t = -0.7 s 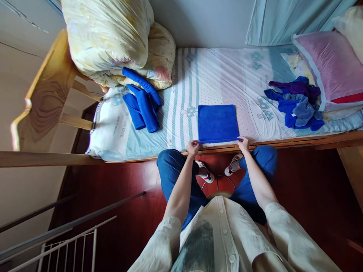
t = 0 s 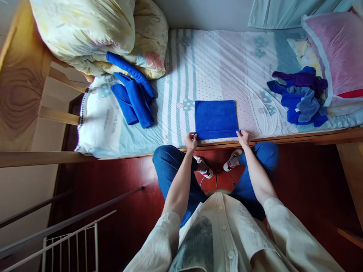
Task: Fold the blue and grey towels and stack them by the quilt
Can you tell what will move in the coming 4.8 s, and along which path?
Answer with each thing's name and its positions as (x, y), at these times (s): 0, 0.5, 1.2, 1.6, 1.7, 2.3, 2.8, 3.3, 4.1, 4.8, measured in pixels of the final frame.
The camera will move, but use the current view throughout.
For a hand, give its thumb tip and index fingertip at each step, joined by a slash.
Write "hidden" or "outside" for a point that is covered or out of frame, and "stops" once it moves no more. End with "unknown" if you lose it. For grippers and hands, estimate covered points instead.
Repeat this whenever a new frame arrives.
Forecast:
left hand: (195, 133)/(196, 134) (195, 135)/(196, 138) (196, 134)/(194, 138) (195, 134)/(194, 138) (195, 134)/(193, 137) (194, 135)/(195, 133) (198, 143)/(202, 133) (195, 139)/(201, 133) (198, 135)/(197, 135) (194, 135)/(195, 136)
right hand: (236, 131)/(237, 133) (236, 132)/(236, 135) (236, 131)/(236, 133) (237, 132)/(237, 133) (237, 132)/(236, 133) (243, 132)/(243, 130) (234, 139)/(232, 131) (238, 134)/(234, 130) (235, 133)/(235, 132) (236, 131)/(236, 133)

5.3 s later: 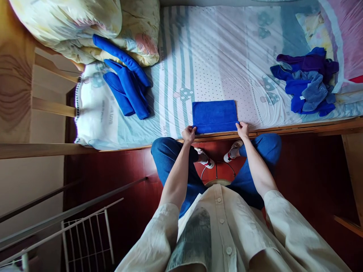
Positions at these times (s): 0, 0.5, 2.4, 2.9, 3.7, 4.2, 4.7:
left hand: (195, 127)/(194, 128) (194, 126)/(194, 127) (198, 119)/(196, 118) (195, 117)/(193, 117) (194, 119)/(193, 117) (201, 127)/(201, 116) (197, 122)/(200, 112)
right hand: (235, 122)/(237, 127) (235, 121)/(236, 125) (230, 119)/(231, 115) (229, 114)/(233, 112) (230, 113)/(233, 112) (228, 122)/(226, 113) (229, 118)/(226, 108)

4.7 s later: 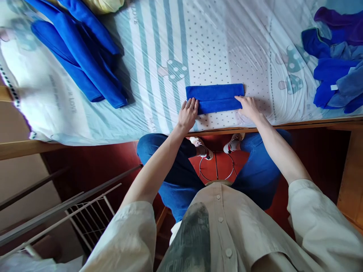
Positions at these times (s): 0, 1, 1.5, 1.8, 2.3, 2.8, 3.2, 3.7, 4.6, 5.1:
blue towel: (216, 99) (216, 95) (216, 102) (216, 102) (216, 101) (212, 99) (201, 92) (129, 66) (52, 64) (52, 66)
left hand: (194, 114)/(198, 99) (191, 96)/(188, 92) (188, 95)/(187, 97) (190, 95)/(188, 95) (185, 94)/(184, 94) (194, 100)/(187, 98) (181, 90)/(178, 85) (130, 91)/(115, 69) (101, 95)/(85, 93) (102, 97)/(83, 93)
right hand: (236, 109)/(232, 95) (238, 91)/(241, 89) unknown

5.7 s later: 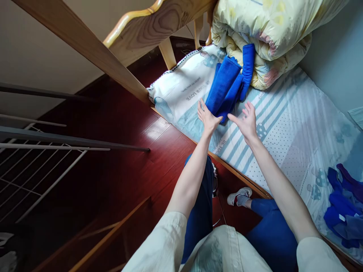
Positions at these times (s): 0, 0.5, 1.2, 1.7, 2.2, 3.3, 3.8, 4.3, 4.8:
long grey towel: (352, 229) (352, 229) (352, 229) outside hidden hidden outside outside outside
left hand: (223, 115)/(204, 99) (238, 135)/(239, 131) (237, 183)/(239, 164) (245, 183)/(241, 164) (241, 189)/(239, 174) outside outside unknown
right hand: (229, 114)/(243, 100) (304, 197)/(308, 196) (324, 223)/(327, 220) outside unknown

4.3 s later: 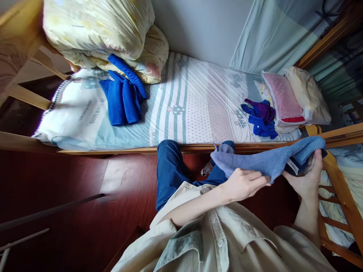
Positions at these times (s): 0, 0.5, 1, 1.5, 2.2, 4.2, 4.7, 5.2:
long grey towel: (269, 161) (232, 169) (244, 172) (230, 161) (213, 165) (189, 176) (206, 129) (203, 99)
left hand: (264, 184)/(265, 181) (256, 182)/(258, 184) (220, 174)/(220, 174) (163, 166)/(168, 167) (127, 164)/(127, 167) unknown
right hand: (277, 167)/(300, 150) (261, 179)/(252, 176) (271, 164)/(268, 167) (284, 157)/(280, 158) (282, 161)/(273, 160) (282, 166)/(278, 166) (261, 115)/(261, 117) (248, 115)/(245, 116)

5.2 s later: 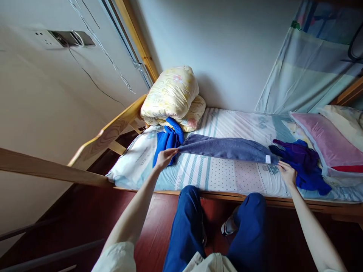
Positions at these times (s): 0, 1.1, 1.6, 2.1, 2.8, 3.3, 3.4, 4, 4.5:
long grey towel: (227, 148) (223, 162) (222, 167) stops
left hand: (179, 149)/(177, 152) (175, 180)/(180, 181) (170, 187)/(176, 187) (193, 173)/(193, 173) (213, 173)/(213, 166) (213, 173)/(213, 166) (213, 173)/(213, 166) (212, 173)/(213, 166) (196, 170)/(194, 163)
right hand: (278, 164)/(276, 164) (265, 186)/(260, 186) (266, 193)/(260, 192) (254, 179)/(250, 178) (216, 171)/(213, 165) (246, 171)/(250, 166) stops

